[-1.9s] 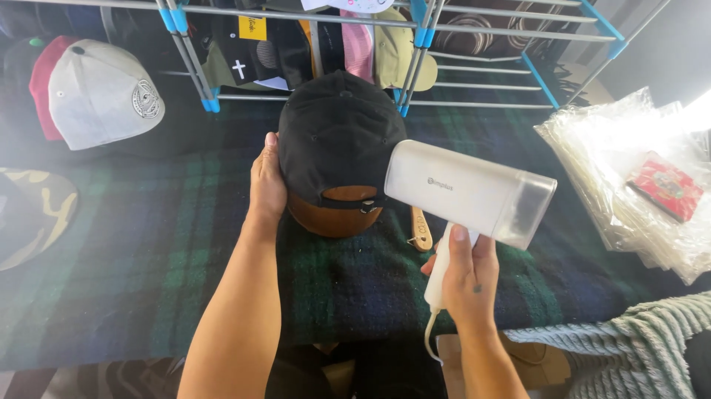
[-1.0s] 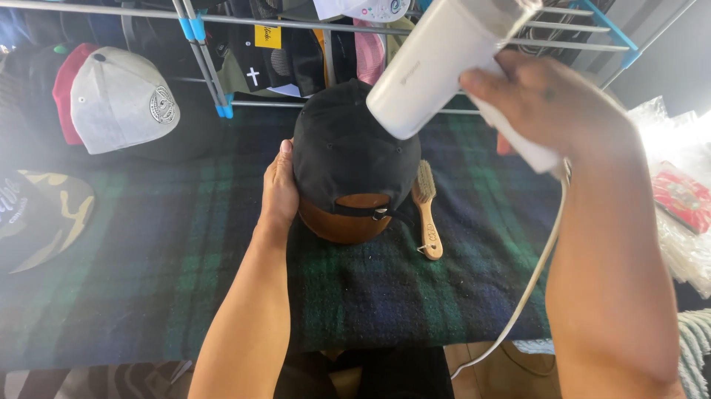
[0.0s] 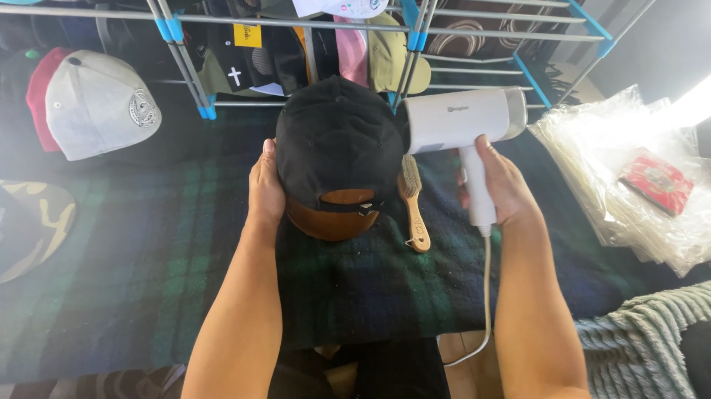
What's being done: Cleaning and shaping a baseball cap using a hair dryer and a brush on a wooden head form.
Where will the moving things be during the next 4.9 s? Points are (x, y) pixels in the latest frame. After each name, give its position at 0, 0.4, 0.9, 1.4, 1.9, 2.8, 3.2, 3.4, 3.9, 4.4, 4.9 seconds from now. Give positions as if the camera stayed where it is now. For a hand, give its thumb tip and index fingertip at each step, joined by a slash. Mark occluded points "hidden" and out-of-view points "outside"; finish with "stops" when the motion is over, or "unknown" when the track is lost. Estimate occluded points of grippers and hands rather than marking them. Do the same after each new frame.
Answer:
white handheld hair dryer: (464, 127) (457, 186) (475, 100) (384, 70) (399, 86) (259, 268) (223, 217) (248, 213) (231, 249) (211, 74) (208, 188)
left hand: (270, 141)/(296, 131) (270, 140)/(291, 131) (269, 147)/(284, 135) (268, 147)/(285, 136) (267, 147)/(285, 136) (336, 311)/(329, 282) (278, 228)/(281, 237) (289, 234)/(287, 226) (270, 270)/(262, 258) (237, 103)/(223, 101) (229, 206)/(237, 225)
right hand: (482, 135)/(461, 162) (469, 199)/(441, 217) (477, 131)/(478, 140) (397, 99)/(420, 72) (408, 120)/(411, 89) (325, 299)/(339, 304) (420, 131)/(412, 114) (416, 119)/(400, 109) (412, 129)/(392, 117) (417, 136)/(397, 117) (420, 133)/(398, 115)

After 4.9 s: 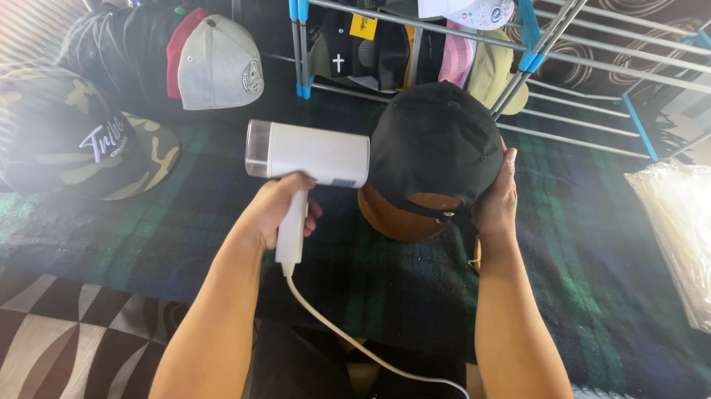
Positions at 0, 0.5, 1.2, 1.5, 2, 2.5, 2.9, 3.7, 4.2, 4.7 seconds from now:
black baseball cap with orange lettering: (435, 144) (435, 144) (435, 144) (435, 144) (435, 144) (435, 144) (435, 144) (457, 124) (473, 177) (404, 326)
white handheld hair dryer: (306, 161) (328, 180) (557, 266) (649, 223) (608, 222) (628, 233) stops
wooden-handled brush: (477, 253) (477, 253) (477, 253) (477, 253) (477, 253) (490, 216) (529, 228) (537, 228) (544, 227) (544, 227)
left hand: (315, 182)/(315, 202) (342, 208)/(341, 211) (537, 319)/(540, 287) (607, 330)/(566, 271) (452, 316)/(455, 302) (382, 267)/(392, 265) (338, 163)/(341, 163) (379, 92)/(377, 80) (378, 120)/(386, 106) (454, 209)/(472, 207)
right hand: (520, 156)/(498, 133) (517, 156)/(495, 132) (493, 345)/(490, 291) (592, 273)/(598, 264) (581, 256)/(594, 247) (471, 243)/(486, 235) (520, 221)/(533, 226) (515, 120)/(517, 111) (533, 185)/(555, 168) (517, 243)/(548, 206)

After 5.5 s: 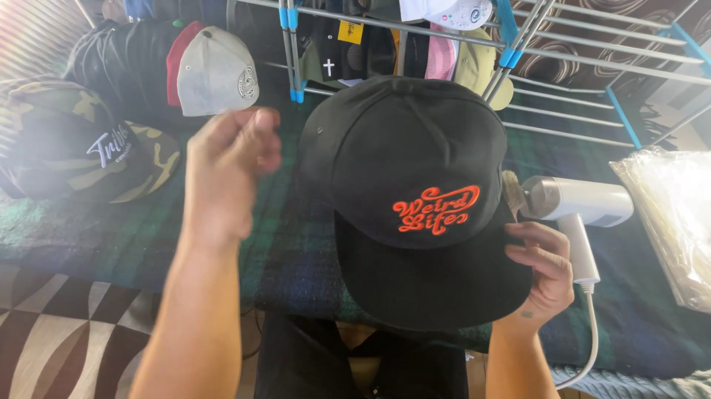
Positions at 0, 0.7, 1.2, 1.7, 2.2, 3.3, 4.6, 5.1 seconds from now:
black baseball cap with orange lettering: (413, 199) (434, 217) (429, 242) (441, 251) (433, 304) (421, 323) (383, 281) (399, 294)
left hand: (265, 111)/(277, 123) (329, 149)/(342, 129) (334, 189)/(348, 178) (372, 287)/(376, 209) (356, 308)/(390, 303) (382, 275)/(392, 299) (305, 238)/(311, 223) (327, 273)/(365, 261)
right hand: (503, 252)/(515, 256) (518, 271)/(522, 260) (497, 269)/(518, 231) (510, 276)/(532, 234) (511, 311)/(467, 294) (478, 315)/(443, 328) (501, 264)/(440, 232) (465, 267)/(460, 261)

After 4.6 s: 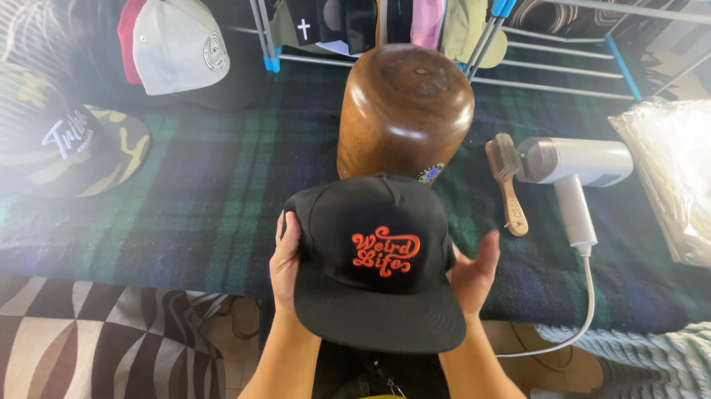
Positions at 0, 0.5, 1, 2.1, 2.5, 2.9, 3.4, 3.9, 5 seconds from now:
black baseball cap with orange lettering: (375, 260) (394, 271) (368, 267) (378, 249) (373, 258) (378, 261) (379, 263) (169, 209) (64, 142)
left hand: (290, 221)/(296, 205) (316, 256)/(356, 241) (297, 238)/(325, 223) (301, 205)/(296, 187) (377, 188)/(377, 189) (337, 182)/(339, 178) (320, 208)/(323, 213) (45, 176)/(48, 180) outside
right hand: (498, 235)/(433, 205) (461, 237)/(455, 232) (444, 236)/(429, 227) (443, 208)/(427, 205) (422, 204)/(407, 190) (442, 199)/(423, 185) (451, 221)/(443, 215) (237, 132)/(225, 129) (144, 138)/(156, 123)

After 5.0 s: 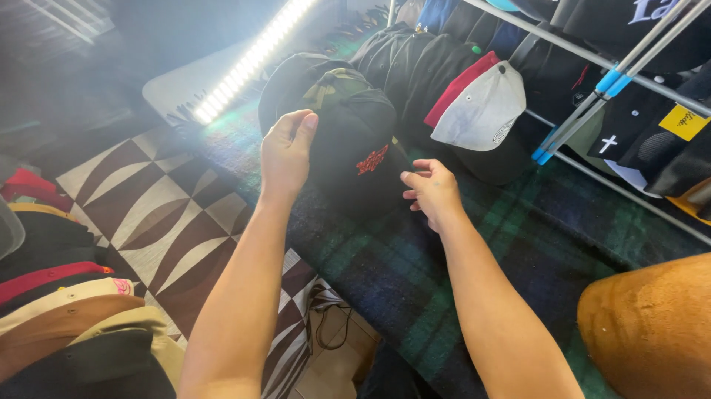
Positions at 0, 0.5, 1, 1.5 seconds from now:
left hand: (315, 115)/(311, 111) (310, 112)/(312, 101) (309, 115)/(307, 110) (302, 141)/(299, 134)
right hand: (403, 176)/(414, 166) (402, 185)/(424, 161) (397, 182)/(420, 160) (382, 192)/(385, 177)

